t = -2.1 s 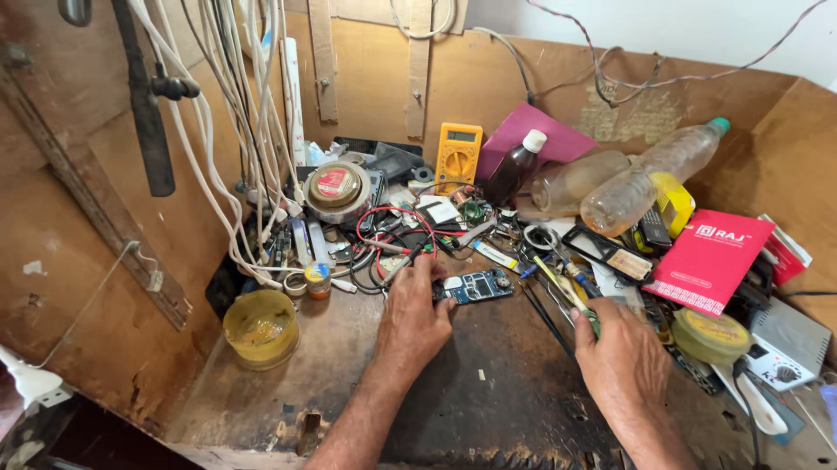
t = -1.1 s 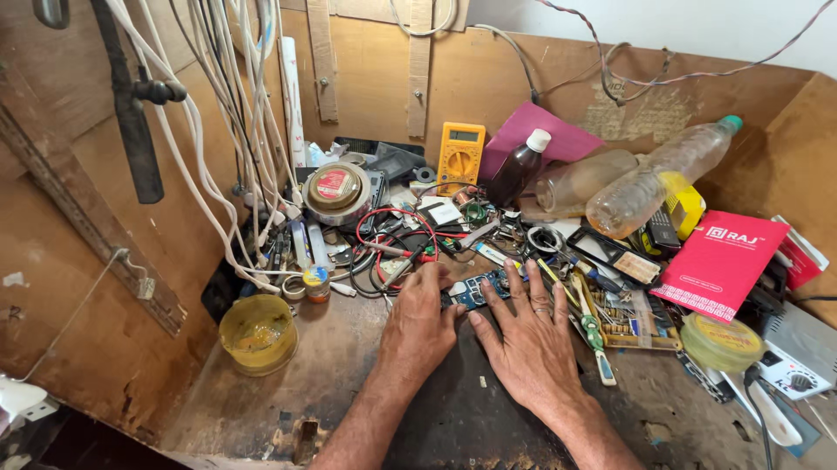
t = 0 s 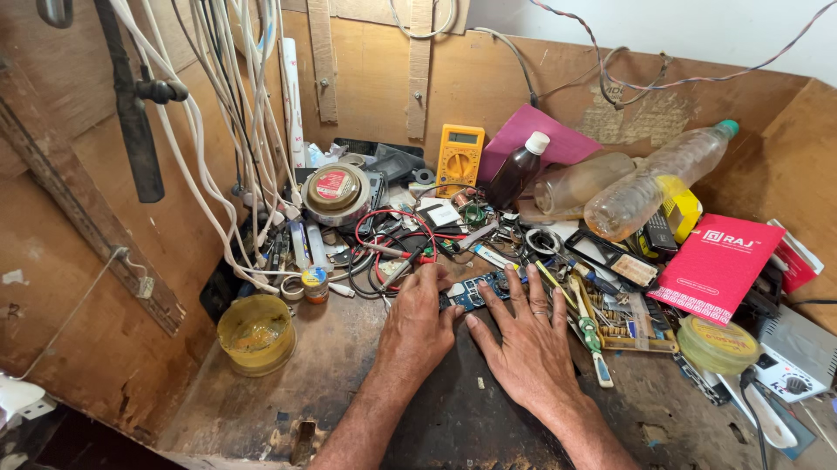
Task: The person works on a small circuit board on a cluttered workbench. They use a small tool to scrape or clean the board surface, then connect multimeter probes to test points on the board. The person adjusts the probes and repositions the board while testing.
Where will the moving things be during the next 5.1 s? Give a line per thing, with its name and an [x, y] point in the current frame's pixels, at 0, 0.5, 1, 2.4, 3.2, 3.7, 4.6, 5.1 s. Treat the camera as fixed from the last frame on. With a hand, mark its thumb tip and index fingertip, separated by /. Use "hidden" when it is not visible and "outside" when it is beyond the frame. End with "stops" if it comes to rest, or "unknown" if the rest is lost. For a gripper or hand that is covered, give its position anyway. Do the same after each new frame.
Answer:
left hand: [454, 309]/[441, 272] [455, 308]/[442, 270] [455, 307]/[445, 272] [465, 335]/[457, 288] stops

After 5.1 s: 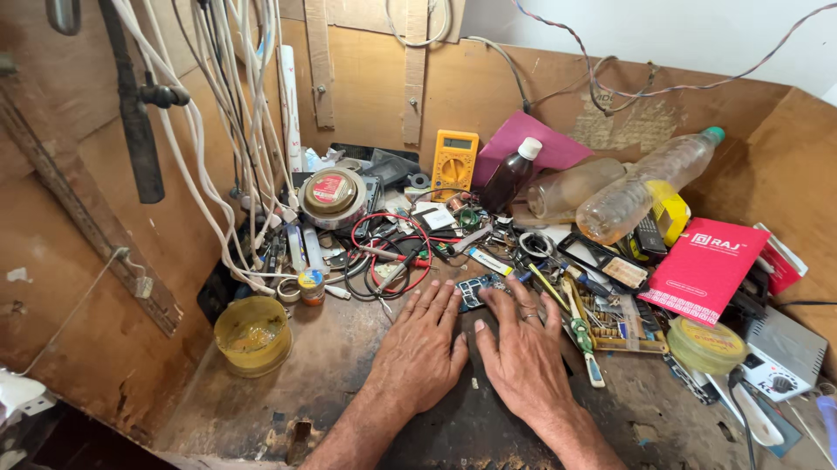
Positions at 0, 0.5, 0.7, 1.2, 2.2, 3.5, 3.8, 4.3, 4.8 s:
small blue circuit board: [477, 291] [477, 291] [477, 291] [477, 291] [462, 302] [457, 301] stops
left hand: [461, 337]/[453, 288] [462, 335]/[453, 289] [462, 336]/[453, 289] [462, 333]/[437, 271] [453, 324]/[438, 270] [450, 314]/[430, 279] stops
right hand: [481, 325]/[490, 290] [470, 329]/[484, 287] [470, 329]/[481, 283] [471, 330]/[484, 287] [482, 303]/[478, 283] [458, 272]/[465, 268] [462, 276]/[467, 272] [463, 276]/[470, 277] [451, 284]/[465, 281]

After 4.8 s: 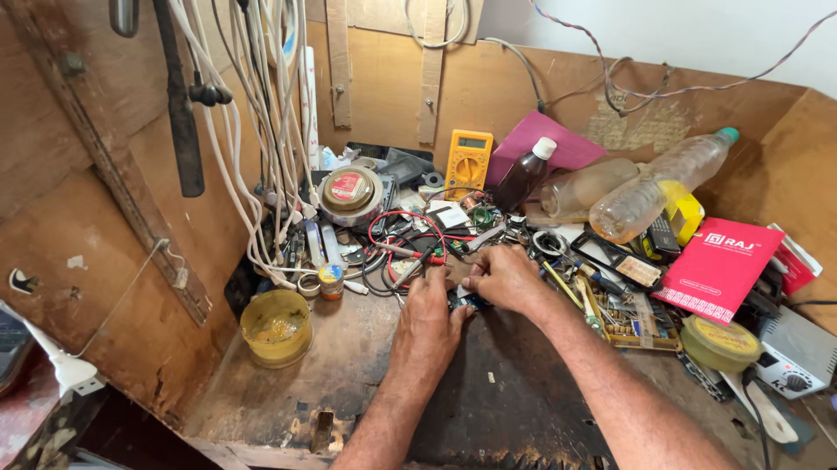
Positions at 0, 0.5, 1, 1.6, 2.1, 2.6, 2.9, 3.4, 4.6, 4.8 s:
small blue circuit board: [471, 299] [485, 292] [489, 292] [492, 290] [487, 296] [454, 282] [457, 281] [460, 292] stops
green and white toothbrush: [590, 313] [590, 313] [590, 313] [590, 313] [633, 323] [624, 331] [620, 333] [620, 330] [616, 319] [607, 318]
small silver shield cover: [463, 290] [540, 305] hidden hidden hidden hidden hidden hidden hidden hidden
left hand: [468, 309]/[444, 272] [469, 308]/[444, 265] [470, 310]/[450, 264] [492, 288]/[465, 261] [493, 281]/[469, 265] [453, 286]/[446, 271] [457, 284]/[438, 277] [460, 303]/[436, 270] stops
right hand: [466, 282]/[480, 279] [542, 296]/[558, 296] [552, 315]/[565, 318] [611, 277]/[619, 265] [583, 326]/[610, 317] [591, 328]/[604, 311] [595, 327]/[608, 311] [589, 331]/[602, 316] [586, 321]/[610, 315] [592, 326]/[604, 311]

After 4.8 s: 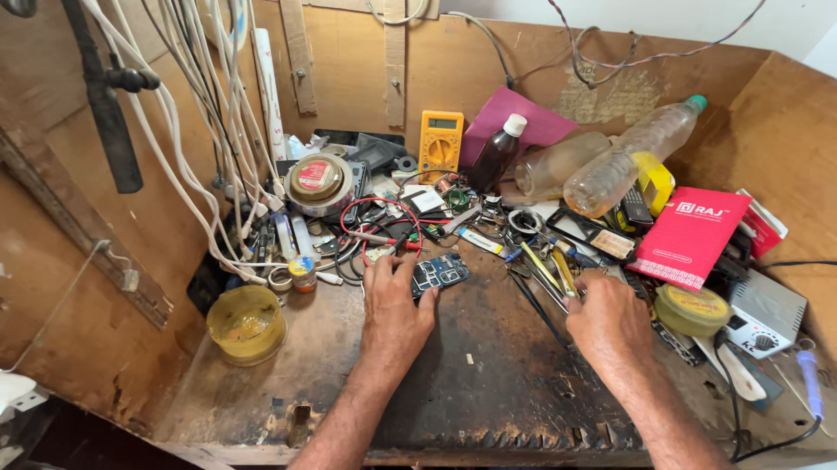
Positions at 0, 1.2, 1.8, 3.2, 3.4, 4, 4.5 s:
green and white toothbrush: [572, 296] [470, 299] [471, 285] [460, 296] [488, 276] [470, 268] [501, 272]
right hand: [568, 303]/[580, 288] [475, 313]/[470, 283] [474, 308]/[470, 285] [463, 303]/[454, 279] [477, 283]/[475, 265] [464, 276]/[462, 261] [490, 269]/[494, 250]

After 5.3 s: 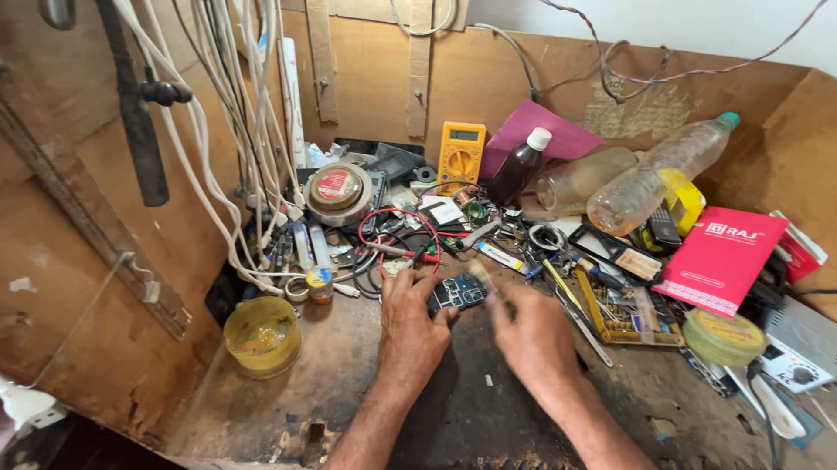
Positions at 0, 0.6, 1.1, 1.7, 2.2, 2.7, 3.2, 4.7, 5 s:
green and white toothbrush: [501, 299] [520, 297] [509, 292] [512, 292] [525, 317] [525, 304] [532, 309] [523, 311] [499, 312]
left hand: [453, 312]/[441, 280] [453, 311]/[440, 280] [455, 313]/[441, 280] [454, 313]/[442, 280] [453, 310]/[438, 279] [453, 312]/[443, 280] [451, 311]/[439, 278] [447, 309]/[437, 278] [450, 311]/[427, 249]
right hand: [489, 296]/[494, 279] [507, 296]/[510, 279] [502, 291]/[506, 277] [497, 282]/[501, 265] [517, 320]/[518, 301] [514, 304]/[518, 284] [519, 311]/[522, 297] [510, 312]/[517, 297] [492, 320]/[491, 304]

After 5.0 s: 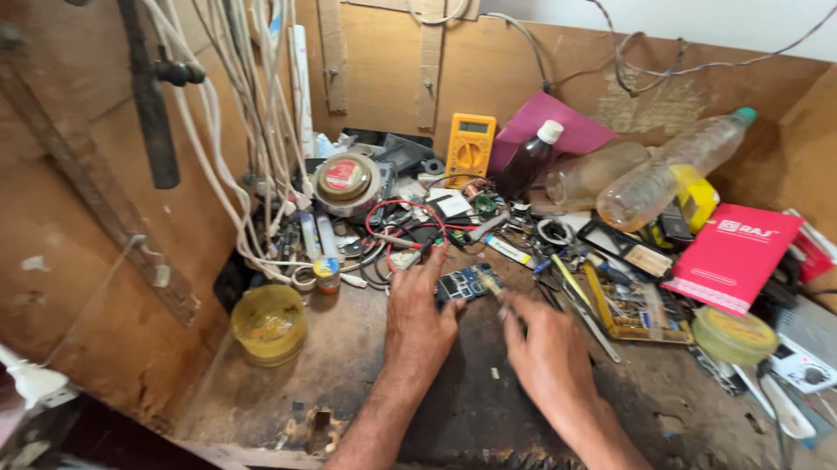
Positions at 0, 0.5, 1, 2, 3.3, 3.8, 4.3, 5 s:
green and white toothbrush: [510, 308] [503, 301] [505, 301] [516, 309] [508, 315] [486, 314] stops
right hand: [503, 315]/[502, 299] [504, 312]/[500, 295] [500, 308]/[496, 288] [512, 310]/[512, 294] [497, 314]/[498, 294] [485, 317]/[478, 296] [491, 322]/[486, 301] [477, 305]/[475, 285]

